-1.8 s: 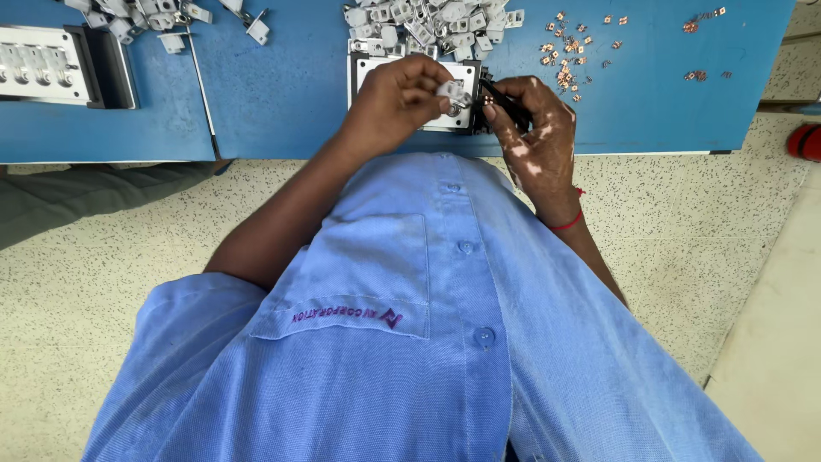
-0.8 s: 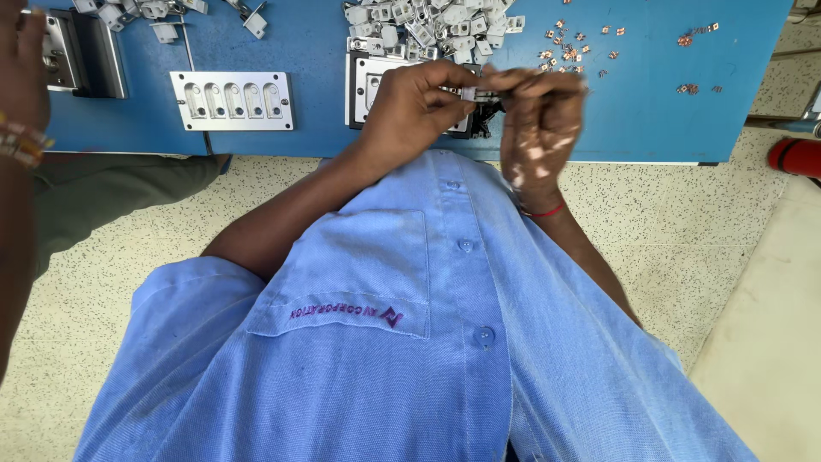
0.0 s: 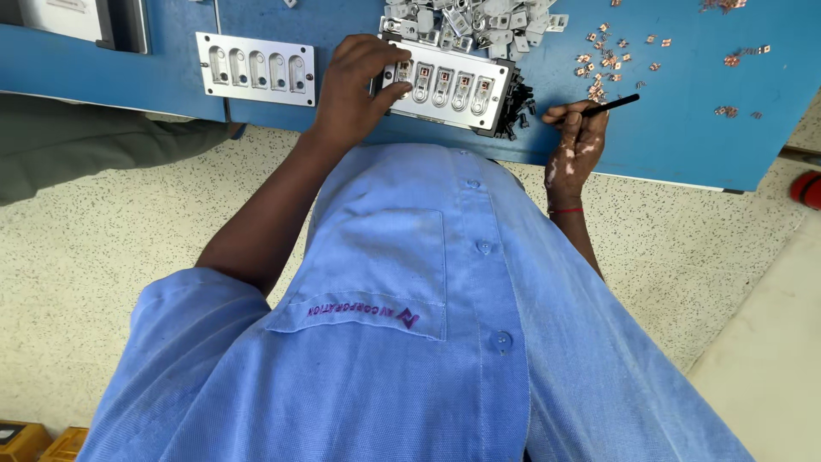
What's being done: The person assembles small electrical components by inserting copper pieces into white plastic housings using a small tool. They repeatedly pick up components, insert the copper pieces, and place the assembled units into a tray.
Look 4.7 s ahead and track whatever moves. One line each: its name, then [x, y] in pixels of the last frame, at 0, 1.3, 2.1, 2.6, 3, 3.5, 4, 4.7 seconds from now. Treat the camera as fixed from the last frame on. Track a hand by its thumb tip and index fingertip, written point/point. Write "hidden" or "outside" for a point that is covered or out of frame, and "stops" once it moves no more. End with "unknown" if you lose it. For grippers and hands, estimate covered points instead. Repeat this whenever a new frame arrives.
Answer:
thin black hand tool: [608, 105] [596, 115] [590, 108] [600, 99] [581, 156] [595, 90] [595, 119] [634, 162]
five-slot metal tray: [443, 87] [87, 29] outside stops
five-slot metal tray: [257, 69] [257, 69] [247, 78] [257, 67] [420, 88] [432, 76] [463, 91] [463, 91]
left hand: [407, 88]/[403, 54] [1, 8]/[17, 22] [201, 85]/[154, 29] [270, 64]/[244, 17] [393, 91]/[419, 91] [413, 92]/[428, 94] [497, 147]/[501, 142] [518, 130]/[522, 127]
right hand: [574, 110]/[567, 110] [558, 122]/[558, 120] [552, 117]/[554, 115] [563, 107]/[569, 97] [587, 141]/[589, 134] [601, 96]/[603, 87] [584, 118]/[592, 109] [600, 148]/[617, 150]

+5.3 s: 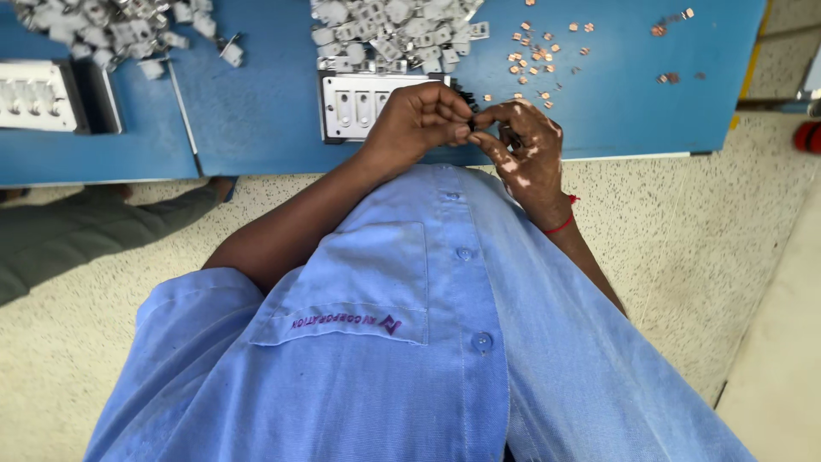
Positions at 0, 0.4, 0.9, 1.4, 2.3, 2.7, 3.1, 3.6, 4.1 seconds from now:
thin black hand tool: [509, 136] [491, 145] [488, 165] [507, 124] hidden hidden hidden [542, 131] [564, 120]
white plastic housing: hidden hidden hidden [440, 100] [456, 118] [431, 105] stops
left hand: [462, 131]/[466, 114] [444, 148]/[447, 135] [398, 64]/[403, 41] [450, 117]/[447, 95] [472, 137]/[475, 111] [435, 120]/[431, 93] [430, 111]/[424, 88] [440, 114]/[438, 87] [505, 131]/[512, 119]
right hand: [471, 135]/[481, 122] [449, 147]/[463, 129] [461, 175]/[462, 173] [474, 115]/[479, 109] [533, 108]/[523, 101] [527, 131]/[510, 130] [510, 110]/[509, 106] [517, 136]/[521, 135] [528, 123]/[538, 118]

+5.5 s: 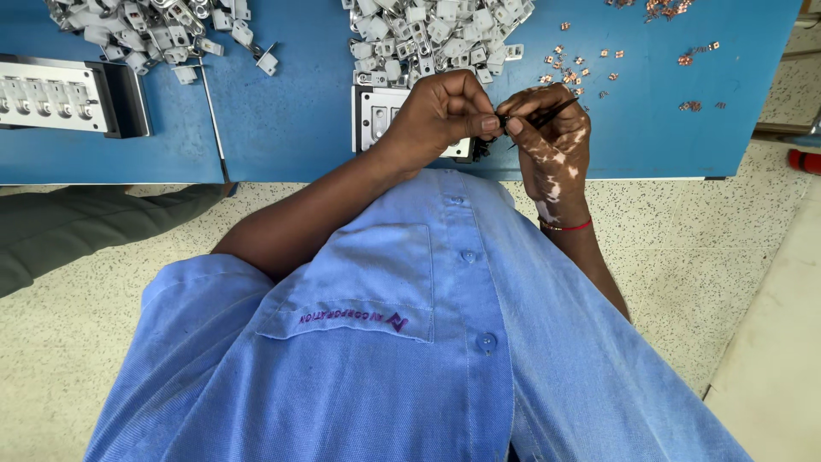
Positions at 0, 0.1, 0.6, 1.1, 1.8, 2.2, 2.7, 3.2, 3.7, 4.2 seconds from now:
thin black hand tool: [549, 115] [550, 113] [516, 141] [545, 146] [516, 168] [504, 164] [508, 153] [494, 132] [514, 104] hidden
white plastic housing: hidden hidden hidden [436, 105] [464, 143] [464, 138] [458, 139] [456, 136] [446, 123] [345, 97]
small black insert with copper piece: [503, 123] [504, 123] [502, 137] [500, 149] [474, 156] [461, 151] [475, 135] [473, 136] hidden hidden
left hand: [495, 119]/[487, 113] [492, 121]/[484, 113] [448, 123]/[445, 111] [438, 128]/[425, 105] [477, 168]/[482, 136] [477, 161]/[483, 137] [479, 153]/[487, 131] [468, 158]/[475, 130] [459, 141]/[463, 109] [348, 99]/[358, 83]
right hand: [509, 120]/[527, 108] [510, 121]/[529, 106] [486, 147]/[494, 134] [509, 152]/[511, 139] [478, 158]/[479, 146] [466, 163]/[469, 148] [467, 151]/[474, 139] [462, 151]/[469, 117] [493, 130]/[499, 90] unknown

